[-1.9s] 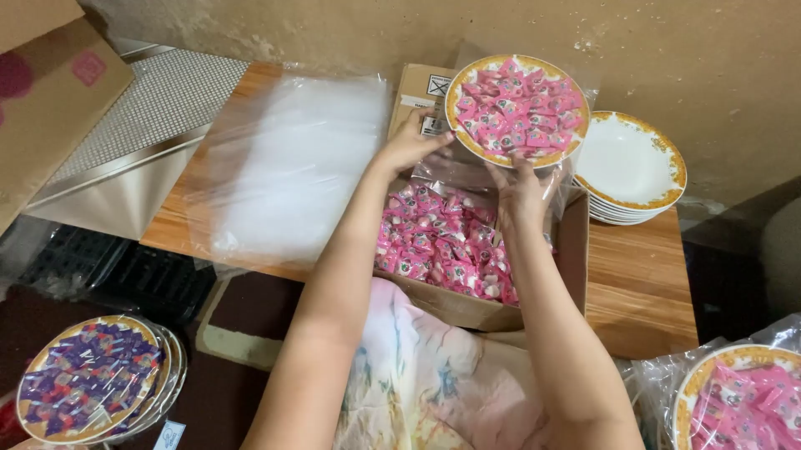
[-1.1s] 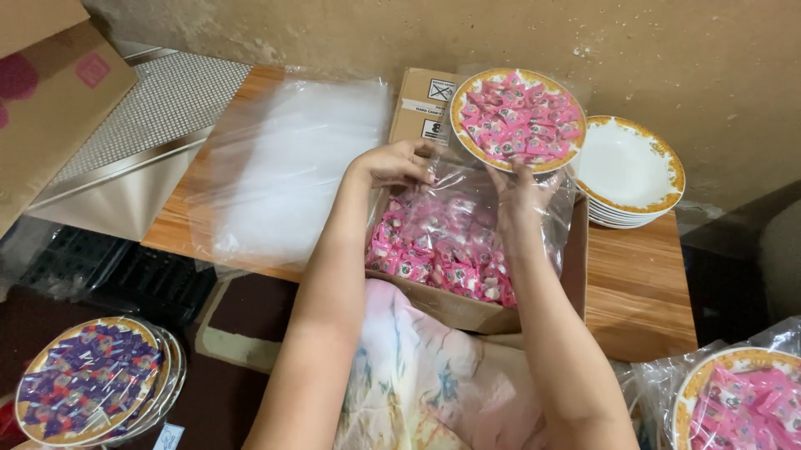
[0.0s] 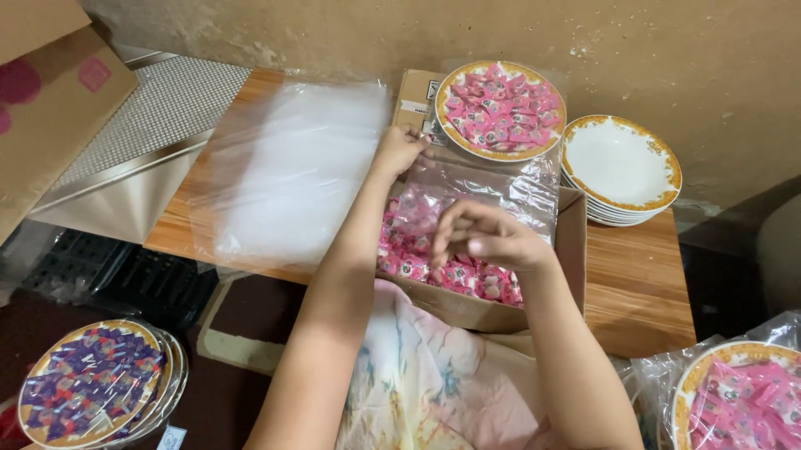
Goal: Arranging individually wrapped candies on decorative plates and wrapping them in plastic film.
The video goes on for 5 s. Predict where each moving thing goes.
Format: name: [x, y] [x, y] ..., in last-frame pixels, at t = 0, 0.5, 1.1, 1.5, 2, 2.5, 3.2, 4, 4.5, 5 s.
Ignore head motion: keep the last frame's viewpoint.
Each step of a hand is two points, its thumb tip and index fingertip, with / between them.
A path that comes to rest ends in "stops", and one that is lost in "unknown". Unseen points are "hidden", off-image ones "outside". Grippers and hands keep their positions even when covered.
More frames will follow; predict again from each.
gold-rimmed plate filled with pink candies: [501, 111] [501, 111] [501, 111] [501, 111] [501, 111] [501, 111] [489, 154] [497, 190] [518, 196] [621, 255]
clear plastic bag: [488, 156] [486, 158] [486, 155] [497, 144] [492, 159] [491, 159] [488, 153] [495, 183] [517, 191] [617, 244]
left hand: [431, 140]/[426, 141] [425, 141]/[422, 142] [419, 121]/[419, 125] [428, 133]/[424, 136] [410, 156]/[405, 157] [412, 164]/[386, 154] [446, 149]/[425, 152] [451, 182]/[446, 163] [463, 199]/[454, 174] [522, 259]/[522, 169]
right hand: [470, 246]/[440, 229] [540, 191]/[536, 194] [565, 153]/[565, 168] [569, 173]/[561, 185] [558, 196]/[559, 215] [588, 204]/[566, 206] [542, 179]/[536, 191] [546, 225]/[557, 236] [599, 232]/[579, 228] [679, 272]/[710, 236]

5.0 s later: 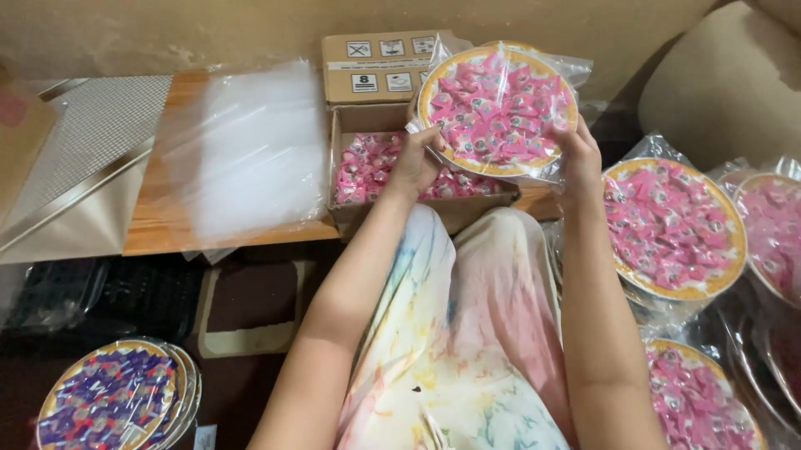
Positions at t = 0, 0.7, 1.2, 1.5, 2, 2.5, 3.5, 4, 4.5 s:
gold-rimmed plate filled with pink candies: [498, 111] [686, 229] [762, 360] [774, 396] [731, 395] [737, 399] [729, 389] stops
clear plastic bag: [498, 112] [683, 229] [758, 360] [770, 395] [729, 394] [735, 399] [729, 389] stops
left hand: [440, 149]/[422, 85] [603, 195]/[600, 162] [694, 307]/[685, 276] [726, 338]/[713, 304] [709, 346]/[678, 309] [694, 370]/[700, 332] [700, 312]/[724, 285] [618, 187]/[629, 161] [526, 105]/[523, 87]
right hand: [552, 134]/[565, 103] [743, 289]/[799, 260] outside outside outside outside [719, 337]/[761, 310] [635, 193]/[665, 163] [529, 81]/[536, 69]

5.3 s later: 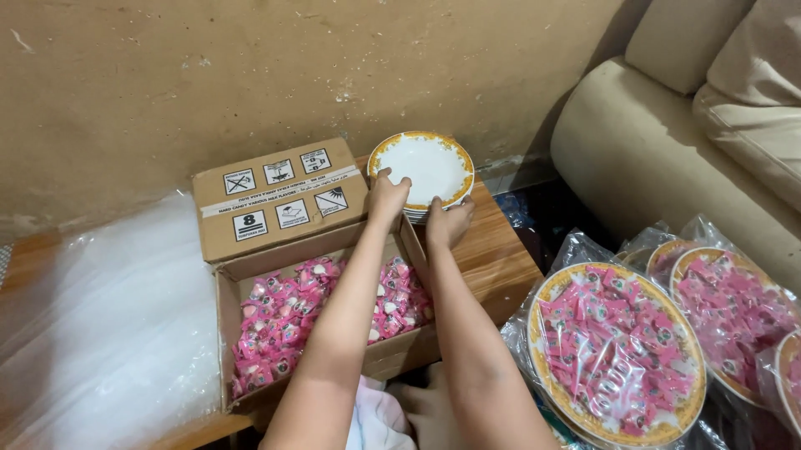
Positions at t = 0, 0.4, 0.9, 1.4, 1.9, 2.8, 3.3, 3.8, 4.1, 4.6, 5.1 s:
white plate with gold rim: [421, 170] [420, 174] [421, 172] [424, 170] [415, 162] [264, 206] [252, 215] stops
clear plastic bag: hidden hidden hidden hidden hidden hidden [94, 351] [94, 351] [94, 351] [90, 354] [121, 252]
left hand: [410, 180]/[394, 167] [409, 184]/[394, 174] [400, 180]/[383, 170] [403, 175]/[391, 168] [395, 176]/[386, 167] [199, 240]/[196, 234] [191, 320]/[189, 295] [192, 305]/[189, 304] [191, 290]/[185, 291] [182, 297]/[189, 301] [209, 264]/[216, 259]
right hand: [432, 200]/[464, 191] [436, 203]/[463, 205] [441, 204]/[466, 203] [443, 197]/[470, 194] [448, 185]/[471, 178] [328, 206]/[346, 184] [236, 268]/[224, 250] [243, 270]/[233, 256] [245, 268]/[236, 257] [249, 268]/[239, 259] [262, 250]/[252, 232]

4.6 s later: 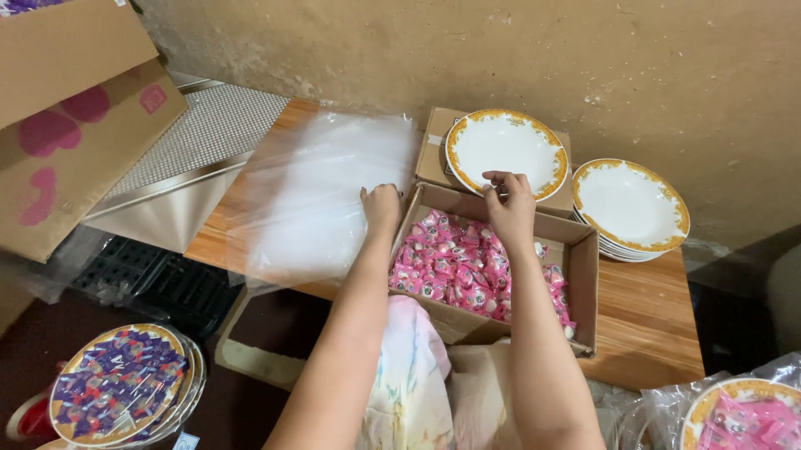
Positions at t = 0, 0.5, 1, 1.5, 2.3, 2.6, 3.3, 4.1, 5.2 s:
white plate with gold rim: [506, 155] [506, 155] [506, 155] [506, 155] [506, 155] [506, 155] [506, 155] [509, 192] [506, 237]
clear plastic bag: [330, 196] [433, 129] [534, 150] [564, 166] [549, 160] [557, 155] [517, 139] [508, 141] [512, 148]
left hand: [394, 193]/[395, 199] [462, 171]/[464, 171] [518, 191]/[532, 187] [467, 162]/[478, 159] [449, 163]/[452, 138] [512, 159]/[512, 140] [479, 139]/[472, 114] [460, 132]/[434, 118] [474, 144]/[457, 132]
right hand: [487, 189]/[485, 179] [514, 179]/[516, 161] [583, 174]/[603, 153] [632, 195]/[676, 189] [606, 184]/[615, 186] [561, 174]/[574, 178] [545, 179]/[569, 153] [564, 205]/[572, 192] [562, 224]/[553, 213]

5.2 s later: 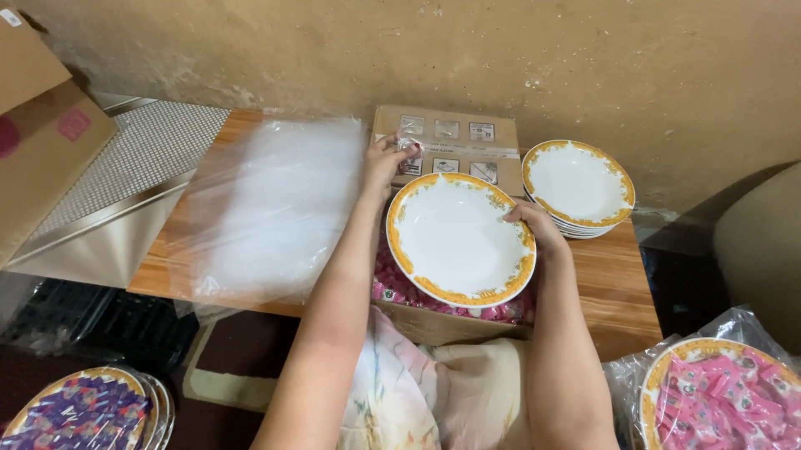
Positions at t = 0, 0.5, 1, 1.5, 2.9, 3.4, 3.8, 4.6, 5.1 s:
white plate with gold rim: [461, 239] [465, 200] [463, 168] [458, 147] [462, 141] stops
pair of pink wrapped candies: hidden hidden hidden hidden hidden [425, 221] [435, 201] [454, 166] [444, 167]
pink wrapped candy: hidden hidden hidden hidden hidden [452, 226] [470, 205] [486, 190] [482, 160]
pink wrapped candy: hidden hidden hidden hidden hidden hidden [460, 224] [474, 200] [488, 163]
left hand: [417, 148]/[400, 136] [406, 136]/[402, 137] [409, 151]/[387, 134] [393, 143]/[389, 130] [420, 236]/[426, 234] [419, 235]/[426, 224] [430, 207]/[437, 193] [448, 166]/[461, 156] [425, 164]/[439, 155]
right hand: [513, 219]/[505, 208] [520, 206]/[519, 196] [503, 191]/[515, 176] [483, 181]/[500, 172] [453, 259]/[455, 250] [458, 237]/[455, 232] [477, 220]/[474, 209] [489, 207]/[492, 198] [494, 168]/[492, 162]

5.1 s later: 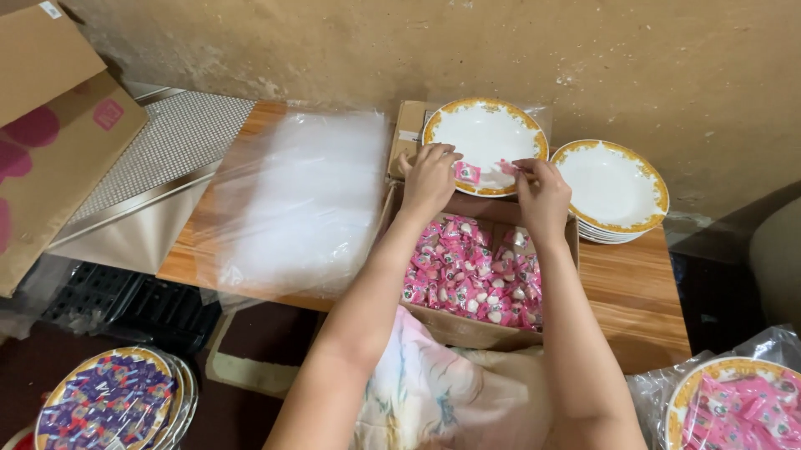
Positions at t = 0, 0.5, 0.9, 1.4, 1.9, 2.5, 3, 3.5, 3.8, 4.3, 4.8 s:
pair of pink wrapped candies: [466, 172] [477, 175] [459, 152] stops
pink wrapped candy: [507, 167] [501, 162] [501, 158] [493, 151] [486, 146] [507, 145] [514, 147] stops
pink wrapped candy: [513, 174] [497, 177] stops
pair of pink wrapped candies: hidden hidden hidden hidden hidden hidden hidden hidden [461, 222] [461, 212] [463, 196]
pair of pink wrapped candies: hidden hidden hidden hidden hidden hidden hidden hidden [499, 240] [514, 230] [519, 218]
left hand: [446, 168]/[461, 159] [474, 181]/[476, 176] [465, 174]/[467, 165] [467, 178]/[468, 171] [467, 187]/[467, 174] [465, 187]/[465, 175] [464, 232]/[466, 220] [449, 256]/[457, 245] [457, 234]/[454, 228] [464, 224]/[471, 196] [467, 205]/[467, 174]
right hand: [519, 175]/[517, 169] [522, 185]/[513, 181] [513, 167]/[512, 165] [496, 157]/[509, 158] [489, 156]/[491, 137] [526, 162]/[510, 157] [521, 241]/[518, 230] [482, 281]/[477, 261] [486, 261]/[479, 233] [499, 244]/[500, 228] [511, 225]/[516, 213]

